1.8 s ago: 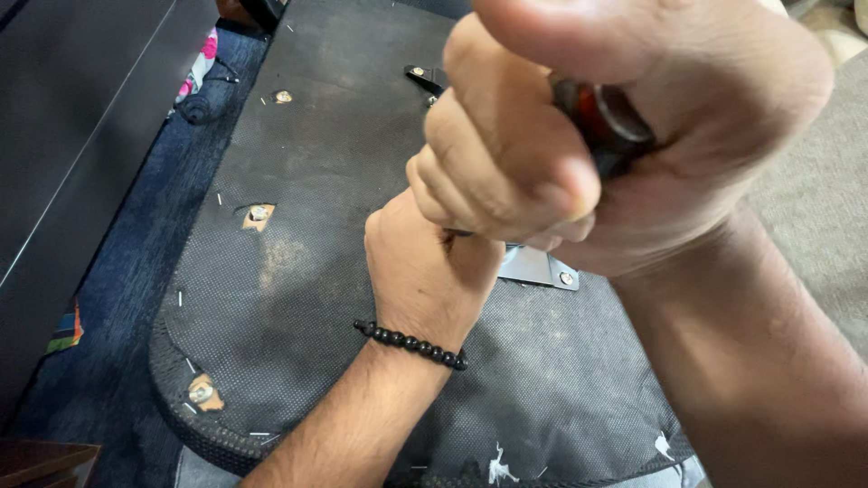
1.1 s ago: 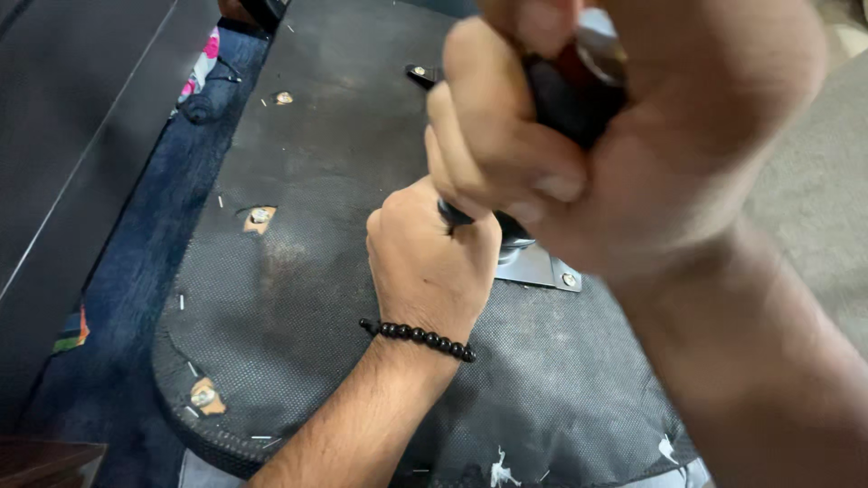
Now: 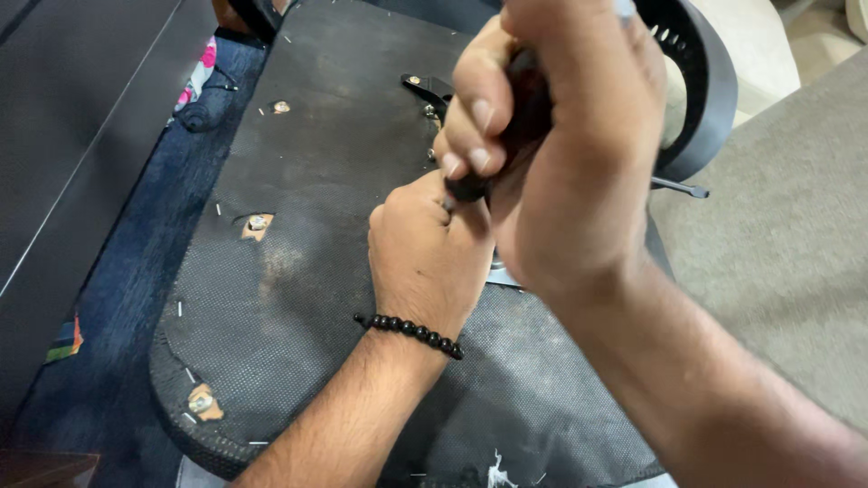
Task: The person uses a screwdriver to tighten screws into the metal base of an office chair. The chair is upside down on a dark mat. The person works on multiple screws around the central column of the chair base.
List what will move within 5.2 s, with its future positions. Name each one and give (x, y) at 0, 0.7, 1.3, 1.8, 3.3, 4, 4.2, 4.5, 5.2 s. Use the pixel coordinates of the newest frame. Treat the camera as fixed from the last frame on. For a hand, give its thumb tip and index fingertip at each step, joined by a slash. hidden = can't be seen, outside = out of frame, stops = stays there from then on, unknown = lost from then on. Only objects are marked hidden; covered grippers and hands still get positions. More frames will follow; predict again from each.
red and black screwdriver: (515, 119) (555, 118) (512, 128) (503, 119) (515, 88) (468, 144) (482, 112) (475, 165) (530, 101)
left hand: (475, 163)/(479, 203) (482, 187)/(473, 219) (474, 190)/(469, 181) (479, 199)/(464, 205) (460, 167)/(463, 183) (459, 153)/(463, 196) (464, 162)/(465, 191) (475, 174)/(469, 195) (472, 182)/(478, 201)
right hand: outside/(515, 93) outside/(539, 140) (676, 21)/(499, 187) (631, 82)/(471, 166) (429, 100)/(466, 46) (439, 78)/(474, 78) (465, 111)/(444, 48) (428, 99)/(467, 109) (437, 142)/(468, 121)

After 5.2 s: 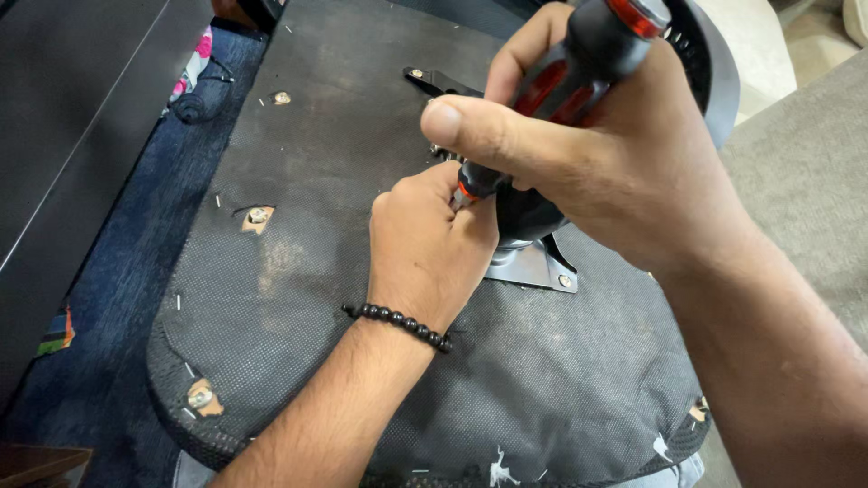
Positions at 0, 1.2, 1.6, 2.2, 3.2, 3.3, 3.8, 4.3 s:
red and black screwdriver: (549, 95) (483, 129) (482, 128) (490, 103) (478, 107) (478, 125) (479, 128) (486, 106)
left hand: (488, 175)/(491, 194) (476, 157)/(476, 178) (465, 151)/(470, 185) (460, 148)/(475, 190) (464, 154)/(469, 197) (470, 157)/(471, 189) (472, 158)/(473, 187) (468, 158)/(474, 178)
right hand: (461, 131)/(490, 113) (505, 82)/outside (509, 71)/outside (535, 89)/outside (519, 89)/outside (505, 78)/outside (519, 80)/outside (541, 79)/outside

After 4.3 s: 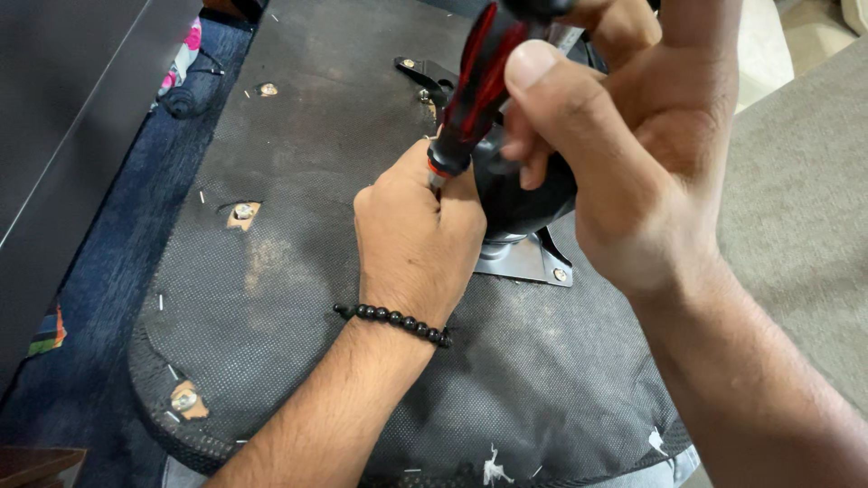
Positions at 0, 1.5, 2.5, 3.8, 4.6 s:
red and black screwdriver: (475, 95) (498, 75) (474, 127) (490, 117) (479, 123)
left hand: (459, 150)/(466, 171) (468, 159)/(464, 183) (472, 161)/(467, 182) (467, 177)/(464, 199) (463, 173)/(454, 201)
right hand: (530, 64)/outside (499, 86)/outside (530, 63)/outside (518, 32)/outside (519, 66)/outside

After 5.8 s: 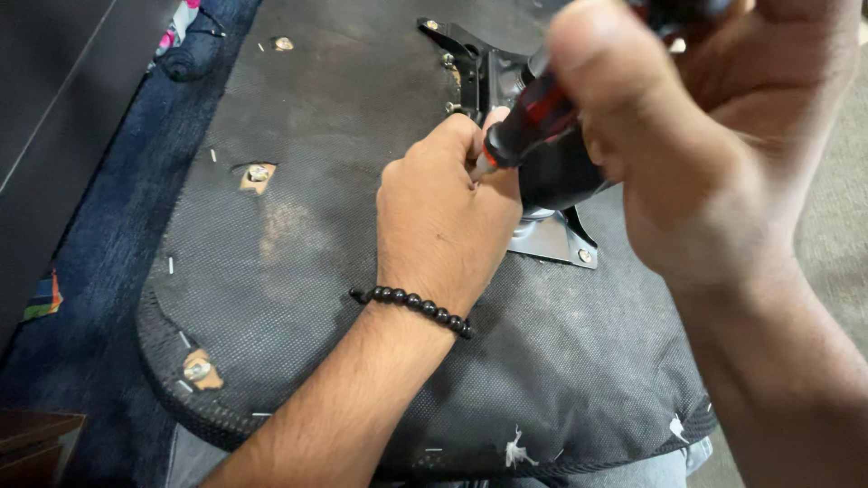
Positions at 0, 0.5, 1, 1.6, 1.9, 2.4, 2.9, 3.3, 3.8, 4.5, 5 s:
red and black screwdriver: (540, 106) (543, 108) (532, 86) (537, 97) (527, 86) (528, 95) (529, 97) (527, 96) (529, 90) (533, 78) (528, 73)
left hand: (511, 127)/(487, 180) (515, 120)/(490, 179) (506, 145)/(495, 180) (513, 125)/(493, 157) (511, 121)/(497, 163) (509, 131)/(494, 167) (516, 124)/(494, 172) (512, 133)/(495, 169) (519, 117)/(496, 159) (506, 131)/(496, 165) (507, 131)/(494, 175)
right hand: (639, 41)/outside (599, 55)/outside (607, 14)/outside (606, 19)/outside (604, 38)/outside (593, 37)/outside (602, 39)/outside (612, 33)/outside (613, 44)/outside (635, 43)/outside (610, 48)/outside

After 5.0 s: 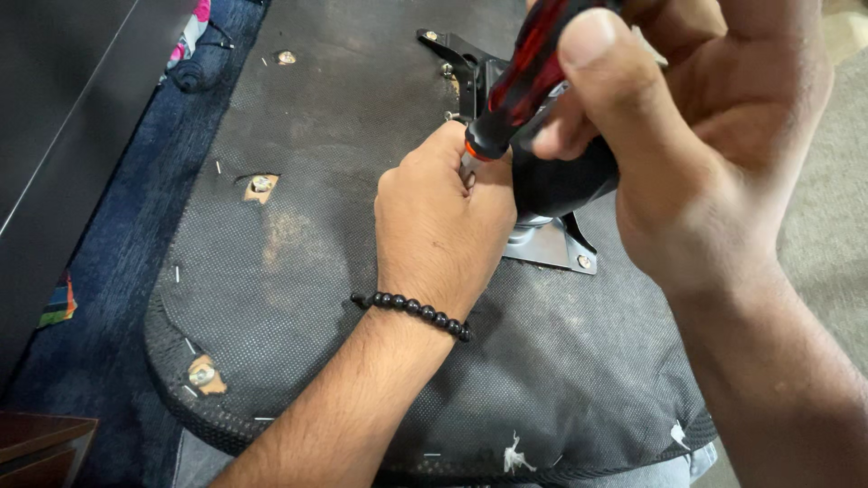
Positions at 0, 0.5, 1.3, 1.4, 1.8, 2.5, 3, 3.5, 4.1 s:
red and black screwdriver: (522, 81) (533, 93) (521, 112) (519, 117) (528, 113) (517, 85) (505, 92) (520, 74) (482, 102)
left hand: (504, 138)/(491, 181) (510, 136)/(485, 183) (509, 137)/(490, 171) (508, 145)/(493, 169) (512, 126)/(485, 178) (496, 130)/(487, 160) (453, 196)/(446, 184) (436, 203)/(432, 201) (425, 242)/(433, 202)
right hand: (601, 57)/outside (604, 53)/outside (580, 64)/outside (569, 50)/outside (579, 49)/outside (592, 62)/outside (551, 71)/outside (488, 100)/outside (441, 187)/(430, 127)

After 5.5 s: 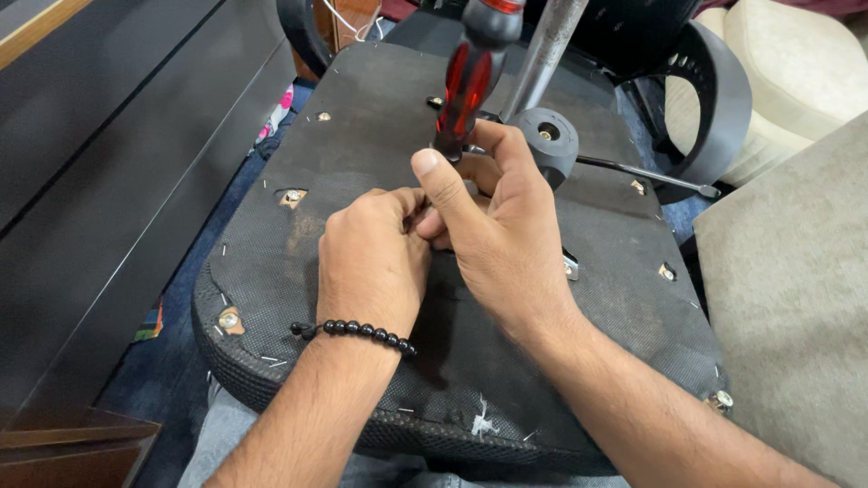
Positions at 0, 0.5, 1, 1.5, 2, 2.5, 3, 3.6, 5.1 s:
red and black screwdriver: (464, 98) (463, 98) (487, 115) (493, 107) (482, 101) (488, 111) (494, 99) (491, 100) (464, 100)
left hand: (434, 206)/(429, 199) (436, 201)/(419, 210) (427, 199)/(414, 215) (430, 205)/(415, 207) (429, 198)/(413, 204) (434, 212)/(412, 222) (426, 208)/(420, 205) (422, 207)/(412, 215) (420, 195)/(419, 207)
right hand: (428, 165)/(447, 135) (431, 191)/(413, 172) (421, 188)/(424, 188) (423, 191)/(419, 180) (428, 185)/(415, 166) (430, 195)/(433, 186) (425, 197)/(421, 181) (423, 196)/(423, 172) (423, 188)/(416, 167)

